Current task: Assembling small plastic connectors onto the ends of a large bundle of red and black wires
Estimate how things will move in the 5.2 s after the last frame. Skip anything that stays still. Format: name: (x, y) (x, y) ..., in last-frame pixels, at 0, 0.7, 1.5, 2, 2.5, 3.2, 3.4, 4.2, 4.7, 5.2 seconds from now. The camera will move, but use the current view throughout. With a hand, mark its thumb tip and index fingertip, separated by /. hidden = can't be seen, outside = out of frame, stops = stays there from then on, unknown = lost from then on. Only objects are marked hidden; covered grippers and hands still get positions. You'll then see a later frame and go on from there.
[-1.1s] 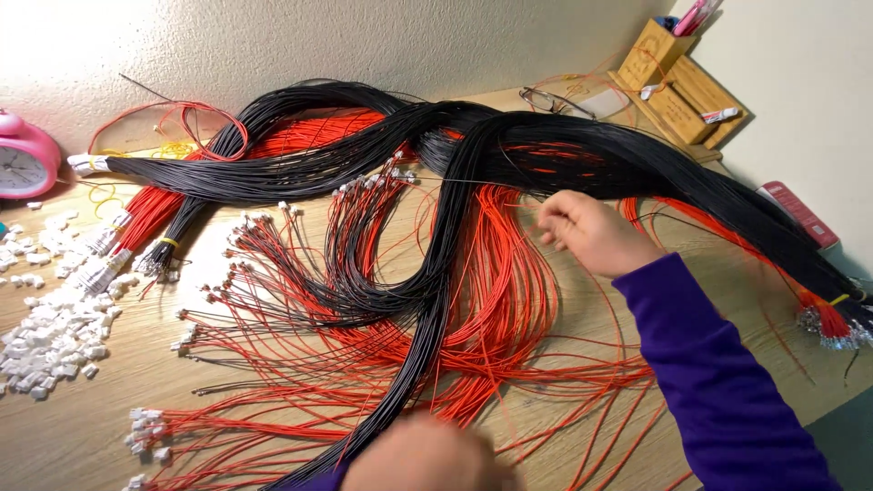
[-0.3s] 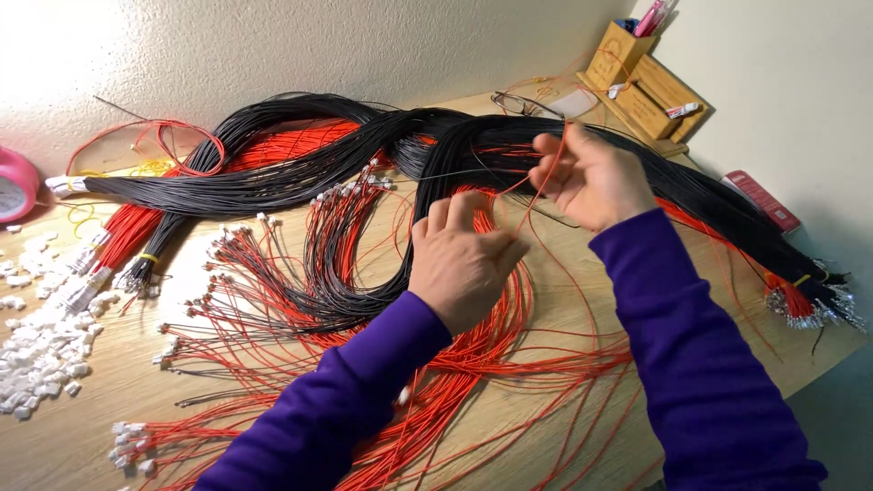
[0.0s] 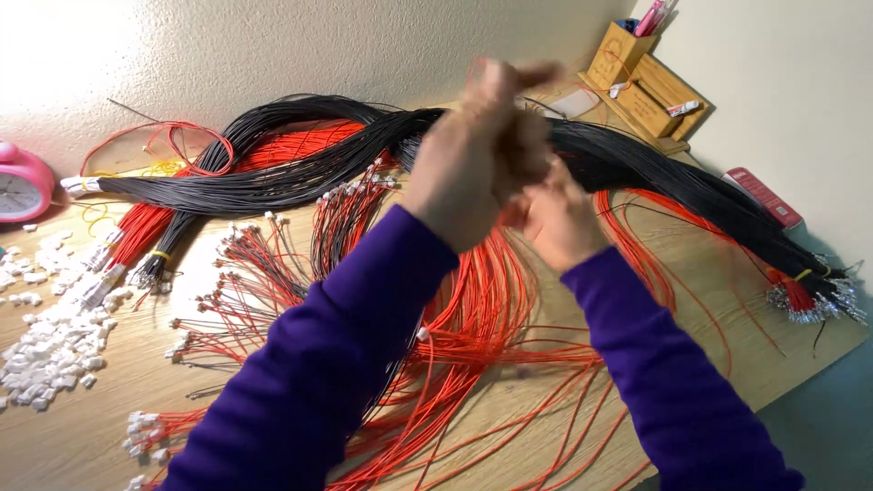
single red wire: (525, 191) (533, 200) (573, 178) (575, 249) (578, 249) (576, 254) (594, 237) (616, 170) (605, 193) (585, 191)
long bundle of red wires: (491, 259) (491, 259) (491, 259) (491, 259) (491, 259) (491, 259) (491, 259) (491, 259) (666, 180) (659, 182)
single black wire: (520, 187) (518, 220) (568, 174) (645, 238) stops
left hand: (496, 70)/(554, 83) (435, 69)/(483, 97) unknown
right hand: (521, 175)/(516, 165) (557, 215)/(536, 212) (603, 186)/(595, 178) (579, 254)/(572, 249) (577, 254)/(576, 249) (581, 263)/(582, 261) (578, 271)/(581, 267) (767, 282)/(768, 275) (808, 259)/(828, 242) (797, 280)/(811, 266)

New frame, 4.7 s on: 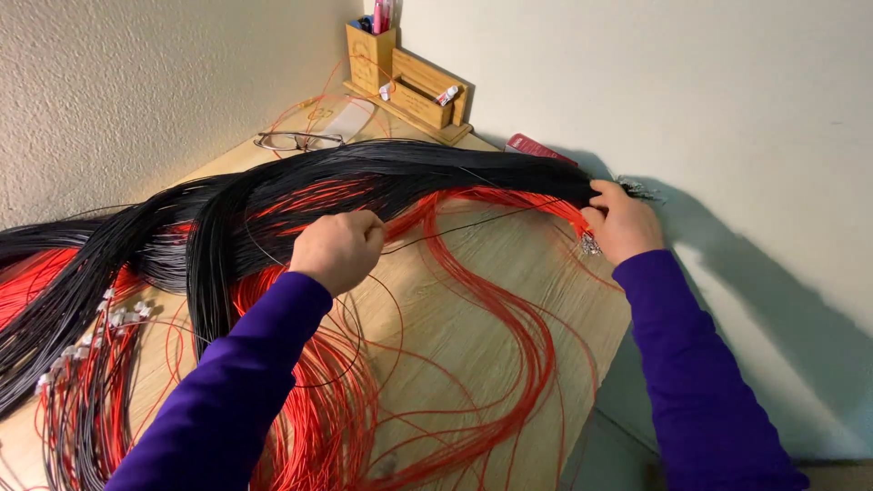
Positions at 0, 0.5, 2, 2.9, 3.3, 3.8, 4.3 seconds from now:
single red wire: (383, 228) (370, 226) (180, 138) (163, 163) (300, 168) (407, 161) (421, 168)
long bundle of red wires: (409, 218) (407, 220) (391, 231) (343, 288) stops
left hand: (377, 232)/(382, 237) (363, 233)/(366, 239) (147, 144)/(173, 146) (140, 169)/(158, 164) (253, 194)/(277, 190) (342, 250)/(352, 237) (26, 200)/(114, 197)
right hand: (585, 208)/(593, 185) (586, 227)/(592, 209) (636, 210)/(631, 211) (460, 203)/(468, 198) (420, 221)/(430, 208) (421, 114)/(425, 115) outside

